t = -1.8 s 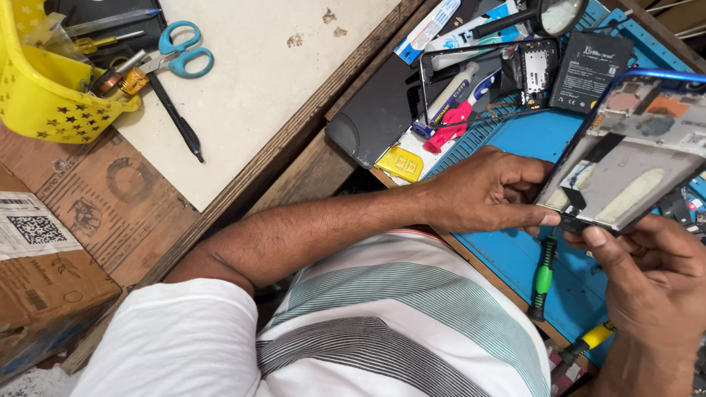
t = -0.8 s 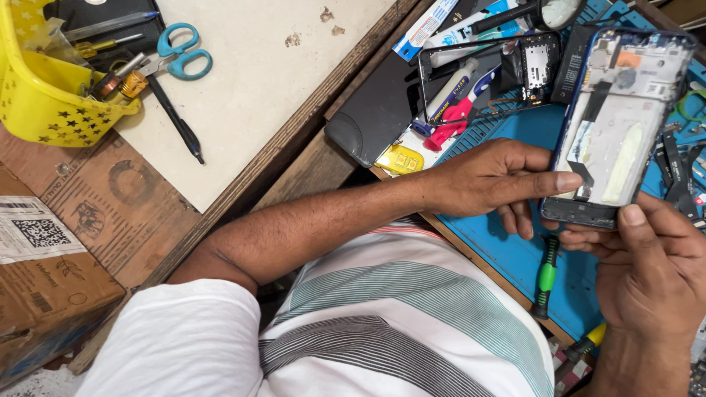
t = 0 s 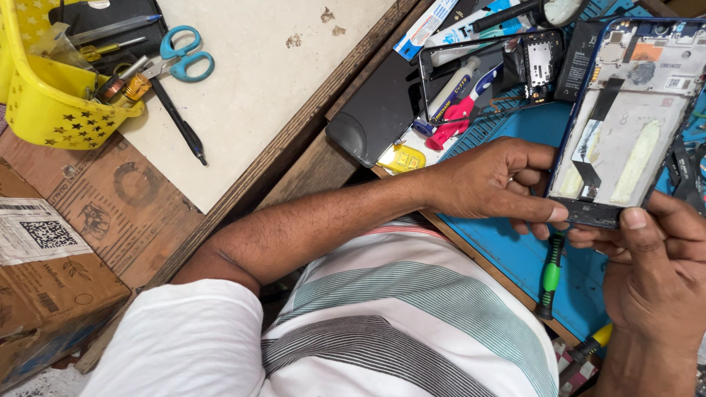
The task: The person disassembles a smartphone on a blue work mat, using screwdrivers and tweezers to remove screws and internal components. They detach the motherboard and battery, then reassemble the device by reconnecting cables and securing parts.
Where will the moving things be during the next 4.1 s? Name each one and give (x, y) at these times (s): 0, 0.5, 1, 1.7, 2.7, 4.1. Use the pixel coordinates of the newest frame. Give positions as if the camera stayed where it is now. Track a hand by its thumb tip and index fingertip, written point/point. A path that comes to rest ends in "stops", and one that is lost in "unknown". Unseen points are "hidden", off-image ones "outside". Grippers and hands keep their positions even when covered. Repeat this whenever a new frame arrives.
opened blue smartphone chassis: (627, 124) (627, 121) (632, 136) (622, 108) (623, 117) (626, 124)
small black speaker cover: (587, 214) (590, 211) (567, 204) (592, 225) (570, 218) (568, 211)
left hand: (559, 214)/(583, 192) (565, 196)/(583, 186) (567, 170)/(578, 185) (566, 157)/(572, 178) (568, 183)/(572, 191) (567, 182)/(575, 195)
right hand: (634, 211)/(621, 201) (631, 208)/(634, 186) (578, 223)/(601, 210) (623, 251)/(622, 258) (584, 224)/(587, 224) (596, 221)/(602, 214)

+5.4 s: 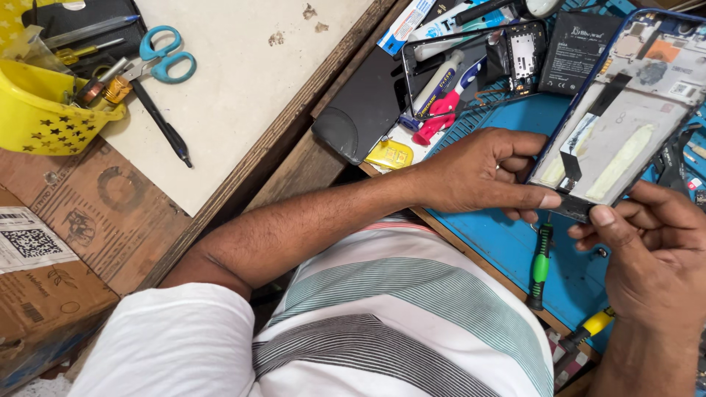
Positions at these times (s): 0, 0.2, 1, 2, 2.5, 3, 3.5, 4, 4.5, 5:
opened blue smartphone chassis: (620, 115) (618, 120) (559, 61) (578, 77) (591, 138) (549, 155) (536, 207) (540, 204) stops
small black speaker cover: (569, 206) (564, 209) (548, 141) (549, 175) (548, 218) (515, 225) (499, 260) (505, 264) stops
green and black screwdriver: (541, 265) (541, 265) (541, 265) outside (652, 231) stops
yellow and black screwdriver: (596, 323) (596, 323) (596, 323) (596, 323) (596, 323) (596, 323) (596, 323) (555, 335) (651, 293) (636, 264)
left hand: (550, 200)/(570, 171) (550, 197)/(569, 166) (528, 138)/(536, 97) (533, 169)/(508, 45) (538, 211)/(543, 119) (500, 220)/(508, 144) (480, 247)/(512, 190) (480, 266)/(490, 253) (516, 285)/(555, 241) (536, 253)/(554, 232)
right hand: (605, 210)/(621, 193) (596, 211)/(616, 201) (545, 309)/(570, 280) (697, 246)/outside (698, 139)/(681, 158) (687, 122)/outside (617, 314)/(615, 286) (538, 365)/(541, 333) (654, 321)/(659, 311) (626, 274)/(630, 277)

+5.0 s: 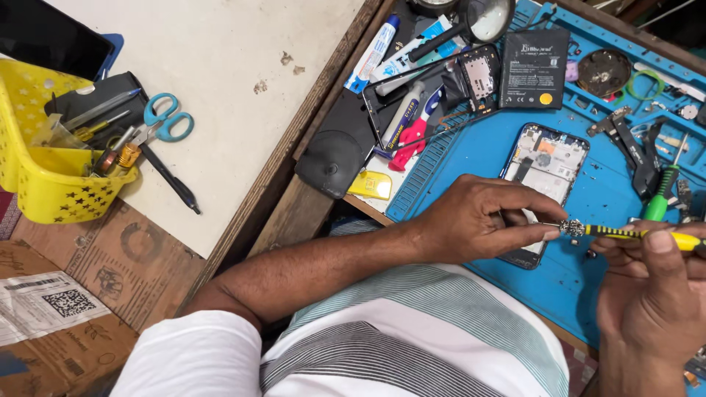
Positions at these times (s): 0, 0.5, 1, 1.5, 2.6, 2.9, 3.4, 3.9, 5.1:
yellow and black screwdriver: (656, 237) (647, 228) (647, 234) (640, 237) (635, 230) (636, 234) (637, 235) (643, 235) (643, 229)
left hand: (548, 241)/(563, 217) (549, 237)/(558, 219) (550, 241)/(562, 217) (548, 244)/(559, 222) (549, 242)/(558, 222) (550, 239)/(555, 219) (551, 237)/(557, 219) (550, 219)/(559, 211) (531, 172)/(538, 200)
right hand: (652, 248)/(656, 252) (646, 245)/(651, 237) (644, 248)/(638, 249) (647, 246)/(626, 253) (658, 250)/(639, 240) (659, 256)/(626, 256) (661, 258)/(624, 258) (670, 267)/(635, 257) (673, 261)/(645, 253)

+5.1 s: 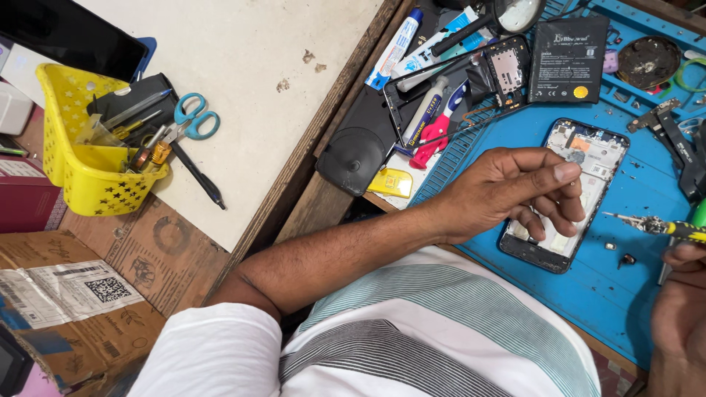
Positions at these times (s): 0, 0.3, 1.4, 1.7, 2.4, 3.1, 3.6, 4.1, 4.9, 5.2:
yellow and black screwdriver: (691, 233) (688, 234) (678, 243) (684, 241) (688, 248) (679, 246) (693, 236) (689, 245) (694, 260) (698, 260)
left hand: (561, 170)/(569, 200) (562, 168)/(563, 203) (580, 227)/(582, 224) (575, 214)/(594, 211) (574, 243)/(586, 227) (580, 235)/(589, 228) (567, 200)/(577, 200) (574, 215)/(581, 205) (572, 220)/(582, 213) (573, 220)/(579, 213)
right hand: outside/(692, 259) outside/(694, 260) outside/(669, 262) outside/(674, 265) outside/(678, 268) outside/(674, 264) outside/(700, 262) outside/(699, 258) outside/(695, 249) outside/(695, 253)

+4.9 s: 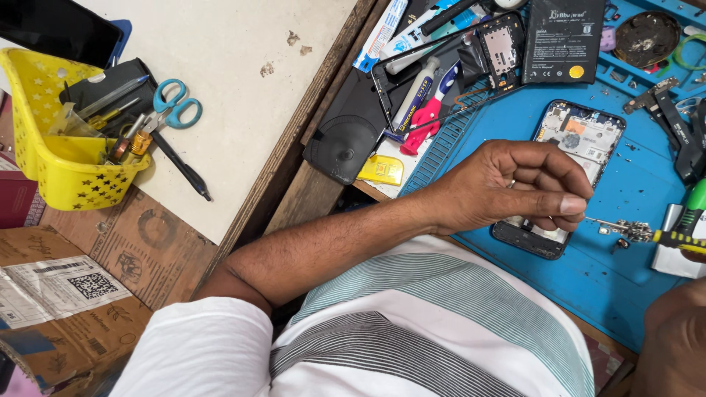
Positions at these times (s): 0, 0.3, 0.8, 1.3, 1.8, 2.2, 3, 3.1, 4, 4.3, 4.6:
yellow and black screwdriver: (686, 243) (690, 243) (681, 245) (678, 246) (678, 246) (671, 252) (665, 244) (670, 247) (678, 241) (670, 240) (669, 238)
left hand: (566, 204)/(576, 196) (567, 204)/(573, 196) (566, 203)/(571, 190) (569, 210)/(572, 194) (570, 210)/(570, 197) (566, 206)/(564, 193) (561, 195)/(550, 188) (561, 191)/(551, 182) (527, 247)/(540, 216) (530, 247)/(541, 221) (535, 247)/(534, 222)
right hand: (705, 239)/(688, 232) (705, 243)/(687, 235) outside/(686, 228) outside/(685, 226) (705, 246)/(681, 233) (691, 281)/(672, 263) (693, 278)/(672, 260) (693, 270)/(672, 256) (691, 260)/(675, 249) (684, 260)/(667, 249) (681, 261)/(667, 246)

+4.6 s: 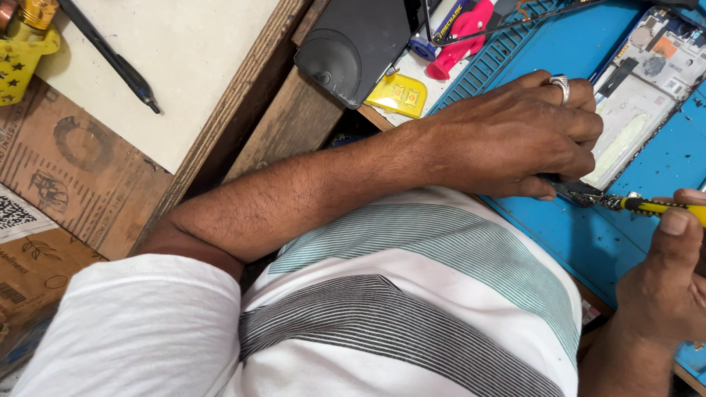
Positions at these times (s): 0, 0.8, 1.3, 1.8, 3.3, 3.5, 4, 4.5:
yellow and black screwdriver: (675, 210) (671, 211) (672, 210) (659, 206) (675, 203) (663, 215) (675, 204) (645, 217)
left hand: (549, 207)/(556, 181) (548, 205)/(559, 181) (547, 209)/(557, 181) (544, 207)/(560, 182) (535, 196)/(547, 164) (535, 198)/(554, 162) (538, 198)/(552, 163) (532, 201)/(558, 164)
right hand: (680, 233)/(669, 217) (666, 228)/(658, 217) (655, 222)/(655, 217) (613, 209)/(634, 206) (602, 205)/(636, 199) (600, 203)/(636, 205) (602, 206)/(626, 206) (596, 208)/(618, 209)

